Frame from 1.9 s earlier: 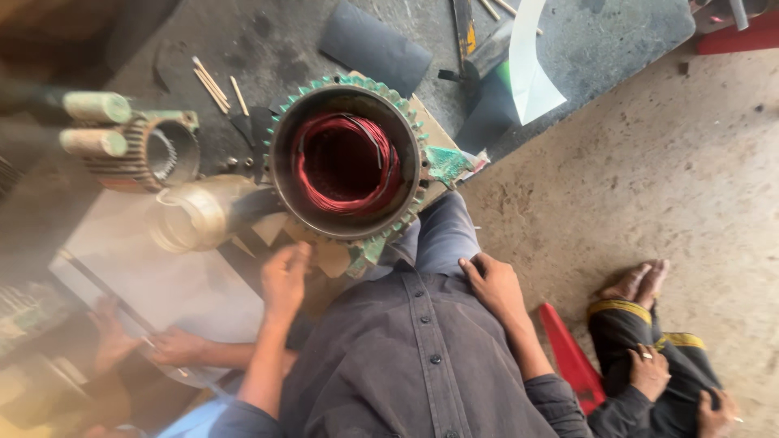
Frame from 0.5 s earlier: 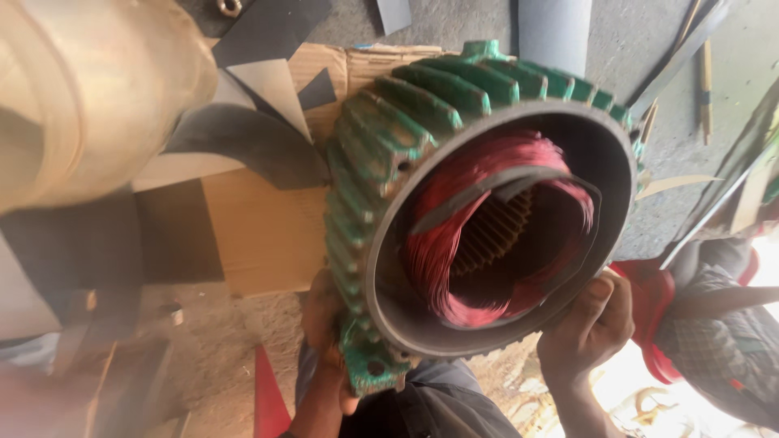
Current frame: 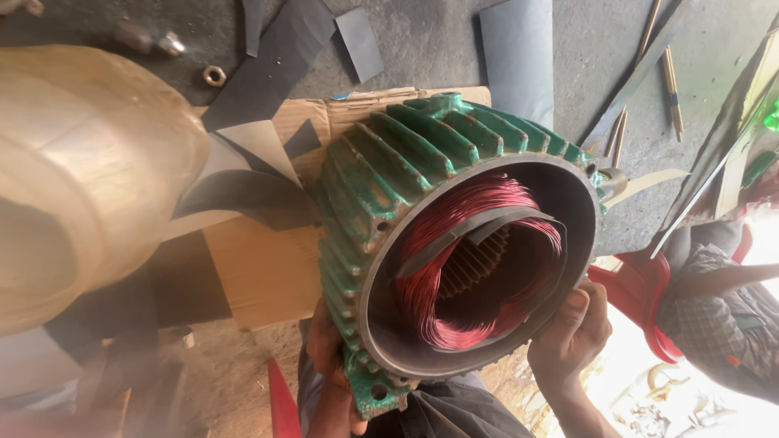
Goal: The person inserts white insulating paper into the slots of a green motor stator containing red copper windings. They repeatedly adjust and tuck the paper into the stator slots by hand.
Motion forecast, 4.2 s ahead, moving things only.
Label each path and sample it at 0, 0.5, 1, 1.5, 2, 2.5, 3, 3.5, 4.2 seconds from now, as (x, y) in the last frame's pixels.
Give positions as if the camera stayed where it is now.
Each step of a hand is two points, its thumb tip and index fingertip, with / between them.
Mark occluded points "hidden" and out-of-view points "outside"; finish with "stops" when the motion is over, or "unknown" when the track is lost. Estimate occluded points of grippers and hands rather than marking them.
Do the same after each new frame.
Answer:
green motor stator with red windings: (469, 253) (475, 250) (477, 248) (465, 240) (464, 252) (463, 296) (464, 277) (464, 249) (464, 249)
short black insulating strip: (550, 290) (550, 290) (550, 290) (550, 290) (555, 256) (552, 221) (765, 132) (645, 80) (645, 80)
left hand: (362, 371)/(358, 308) (373, 340)/(356, 325) (373, 340)/(351, 319) (381, 375)/(354, 327) (369, 404)/(356, 306) outside/(358, 318) outside/(331, 306) (539, 277)/(503, 212) (519, 222)/(525, 201)
right hand: (581, 297)/(558, 293) (597, 315)/(572, 314) (593, 314)/(569, 308) (577, 295)/(560, 297) (551, 205)/(573, 192) (551, 189)/(580, 165) (670, 154)/(688, 160) (619, 235)/(622, 230) (578, 313)/(582, 300)

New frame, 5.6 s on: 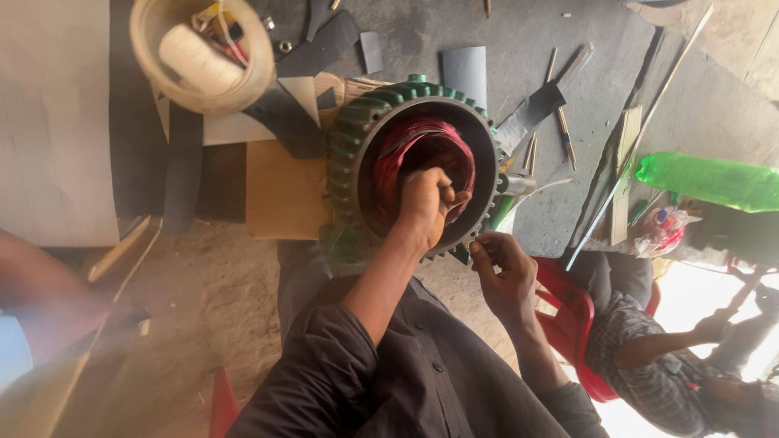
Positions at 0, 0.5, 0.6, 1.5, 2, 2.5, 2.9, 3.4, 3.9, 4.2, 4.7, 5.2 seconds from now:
wide curled black sheet: (464, 73) (464, 73) (464, 73) (464, 73) (464, 73) (464, 73) (464, 73) (464, 73) (454, 73) (545, 69) (425, 283) (451, 169)
long black insulating strip: (183, 168) (183, 168) (183, 168) (281, 252) (162, 136) (164, 167) stops
left hand: (450, 168)/(447, 175) (457, 161)/(453, 162) (456, 161)/(454, 164) (313, 255)/(338, 230) (263, 165)/(155, 108) (235, 221)/(170, 182) (272, 227)/(238, 190) (250, 263)/(221, 235) (262, 294)/(232, 266) (281, 306)/(245, 272) (419, 278)/(443, 233) (449, 182)/(440, 161)
right hand: (471, 242)/(478, 236) (516, 181)/(523, 180) (512, 154)/(532, 142) (410, 311)/(396, 292) (508, 157)/(527, 141) (458, 108)/(522, 88) (462, 105)/(520, 68) (468, 95)/(508, 59) (472, 117)/(473, 31) (591, 72)/(599, 52) (459, 286)/(438, 274) (468, 251)/(468, 260)

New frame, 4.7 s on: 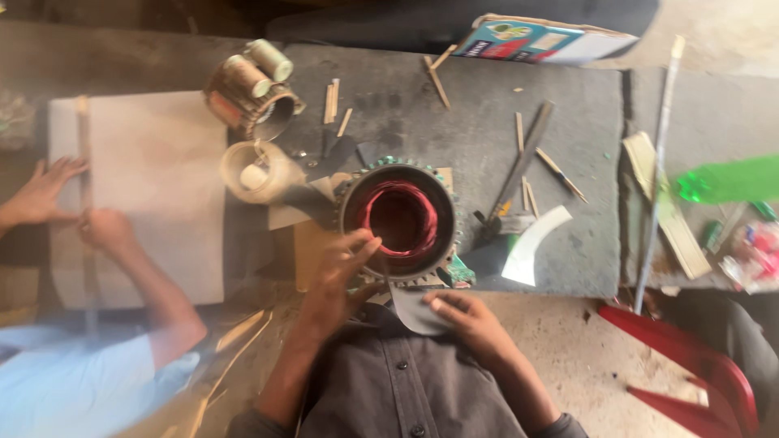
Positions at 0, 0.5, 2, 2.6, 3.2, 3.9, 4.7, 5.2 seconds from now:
white insulating paper: (531, 243) (531, 243) (531, 243) (531, 243) (531, 243) (535, 249) (519, 240) (443, 299)
wide curled black sheet: (416, 307) (417, 217) (398, 208) (410, 223) (387, 266) (282, 246) (277, 235) (277, 235)
left hand: (381, 284)/(372, 239) (384, 212)/(379, 201) (382, 200)/(382, 185) (385, 174)/(380, 172) (335, 239)/(336, 225) (257, 247)/(259, 241) (357, 254)/(361, 252) (426, 308)/(441, 306)
right hand: (439, 303)/(429, 299) (435, 270)/(449, 283) (411, 236)/(422, 242) (444, 251)/(440, 266) (510, 257)/(496, 258) (525, 209)/(553, 217) (524, 249)/(527, 241) (468, 273)/(469, 286)

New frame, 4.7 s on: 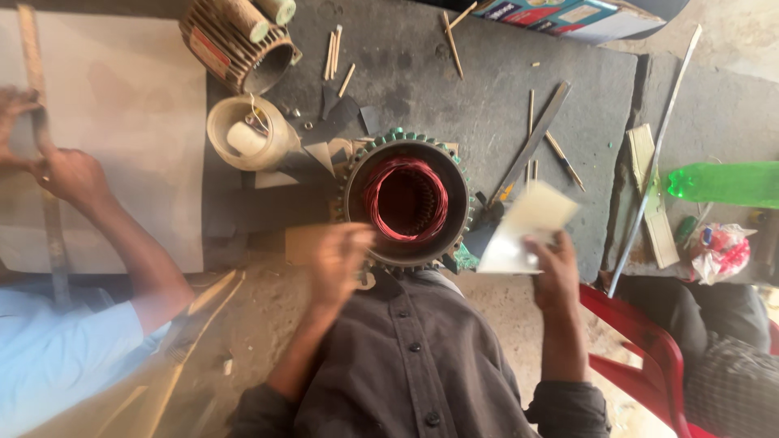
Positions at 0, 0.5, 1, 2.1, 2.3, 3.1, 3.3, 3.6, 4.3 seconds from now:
green motor stator with red windings: (405, 202) (405, 202) (405, 202) (407, 197) (402, 198) (420, 203) (420, 209) (419, 211) (413, 218)
white insulating paper: (527, 229) (459, 292) (433, 272) (440, 259) (444, 268) (443, 253) (439, 253) (447, 249) (437, 238)
left hand: (362, 236)/(364, 231) (430, 293)/(443, 291) (352, 259)/(378, 263) (354, 241)/(360, 221) (342, 237)/(346, 218) (451, 180)/(456, 180) (469, 185)/(472, 189) (465, 183)/(466, 186) (438, 170)/(442, 167)
right hand: (530, 238)/(532, 229) (476, 261)/(473, 272) (460, 242)/(453, 260) (458, 215)/(465, 236) (461, 209)/(470, 226) (459, 203)/(465, 206) (458, 199)/(457, 202) (465, 192)/(463, 205) (430, 176)/(440, 183)

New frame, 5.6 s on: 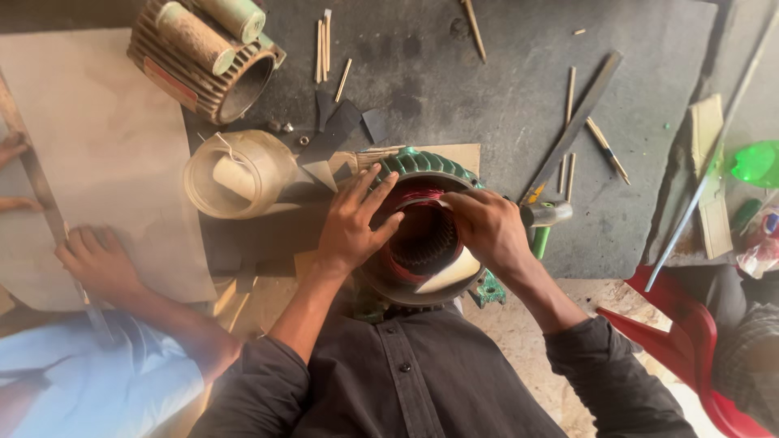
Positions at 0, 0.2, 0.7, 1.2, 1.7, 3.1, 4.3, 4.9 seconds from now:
white insulating paper: (453, 270) (455, 272) (458, 267) (457, 266) (452, 242) (456, 217) stops
wide curled black sheet: (262, 234) (262, 234) (262, 234) (262, 234) (262, 234) (262, 234) (262, 234) (282, 245)
left hand: (400, 214)/(393, 173) (400, 215)/(394, 177) (414, 206)/(397, 176) (386, 199)/(397, 173) (424, 203)/(427, 193) (453, 182)/(450, 185) (449, 190)/(442, 192) (274, 272)/(240, 233)
right hand: (447, 210)/(442, 195) (454, 214)/(447, 199) (456, 212)/(446, 199) (434, 215)/(425, 204) (472, 221)/(471, 216) (460, 223)/(466, 223) (463, 229)/(464, 222) (442, 326)/(445, 317)

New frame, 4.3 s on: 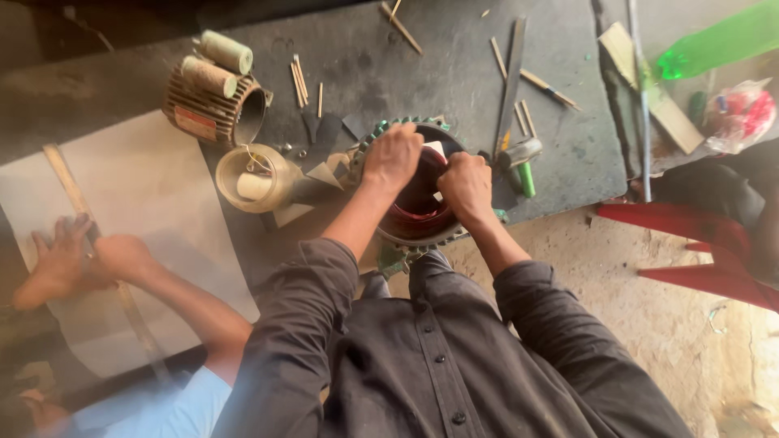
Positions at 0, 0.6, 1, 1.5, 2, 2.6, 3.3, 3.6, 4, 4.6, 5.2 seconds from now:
wide curled black sheet: (286, 237) (307, 235) (308, 232) (390, 267) (491, 157) (423, 154) (427, 142) (423, 139) (422, 141) (411, 139) (418, 135)
left hand: (423, 135)/(419, 142) (305, 263)/(270, 232) (311, 243)/(307, 221) (364, 246)/(376, 235) (407, 126)/(403, 103) (403, 146)/(413, 137) (408, 148)/(395, 151) (401, 139)/(386, 147) (390, 154)/(382, 159) (393, 155)/(379, 155) (384, 160)/(391, 143)
right hand: (447, 167)/(446, 164) (465, 269)/(466, 265) (442, 277)/(444, 265) (441, 256)/(439, 226) (519, 169)/(513, 144) (457, 181)/(447, 159) (451, 167)/(448, 164) (447, 157)/(443, 154) (445, 154)/(435, 147) (442, 160)/(444, 152) (447, 171)/(450, 164)

